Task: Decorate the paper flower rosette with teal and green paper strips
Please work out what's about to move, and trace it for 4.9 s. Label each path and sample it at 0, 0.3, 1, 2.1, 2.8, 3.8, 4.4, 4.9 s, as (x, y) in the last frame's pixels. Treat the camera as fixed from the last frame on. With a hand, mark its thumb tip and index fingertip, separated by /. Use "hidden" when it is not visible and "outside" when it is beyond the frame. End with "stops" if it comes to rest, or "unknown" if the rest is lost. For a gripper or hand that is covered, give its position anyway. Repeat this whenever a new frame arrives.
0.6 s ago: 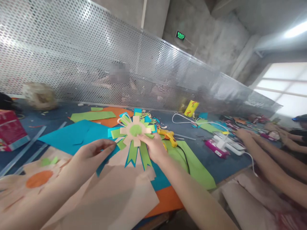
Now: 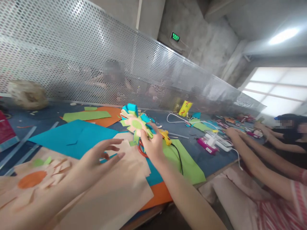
green, teal and cream paper rosette: (137, 125) (121, 132) (128, 136) (124, 136) (121, 136) (125, 141) (130, 145) (132, 147)
yellow hot glue gun: (164, 135) (164, 135) (164, 135) (164, 135) (164, 135) (162, 133) (169, 128) (161, 129)
left hand: (123, 153)/(124, 141) (121, 162)/(122, 139) (123, 146)/(122, 141) (125, 149)/(121, 139) (121, 148)/(119, 142) (124, 151)/(119, 150) (124, 152)/(125, 149) (124, 152)/(127, 151)
right hand: (143, 131)/(141, 125) (126, 151)/(123, 132) (141, 135)/(141, 137) (134, 145)/(135, 139) (140, 140)/(140, 142) (164, 138)/(168, 134) (167, 132)/(167, 132) (160, 137)/(159, 131)

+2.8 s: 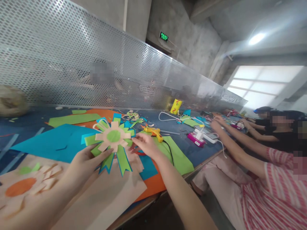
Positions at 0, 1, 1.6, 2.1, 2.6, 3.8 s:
green, teal and cream paper rosette: (114, 137) (117, 142) (123, 144) (125, 146) (126, 147) (130, 168)
yellow hot glue gun: (154, 132) (154, 132) (160, 126) (152, 127) (147, 120) (150, 123)
left hand: (114, 147)/(111, 143) (116, 151)/(111, 150) (117, 151)/(117, 149) (116, 151)/(120, 150) (115, 149)/(115, 147) (106, 160)/(101, 161)
right hand: (132, 139)/(133, 141) (156, 136)/(160, 132) (159, 130)/(158, 130) (151, 135)/(151, 130) (145, 125)/(146, 123) (148, 129)/(149, 128)

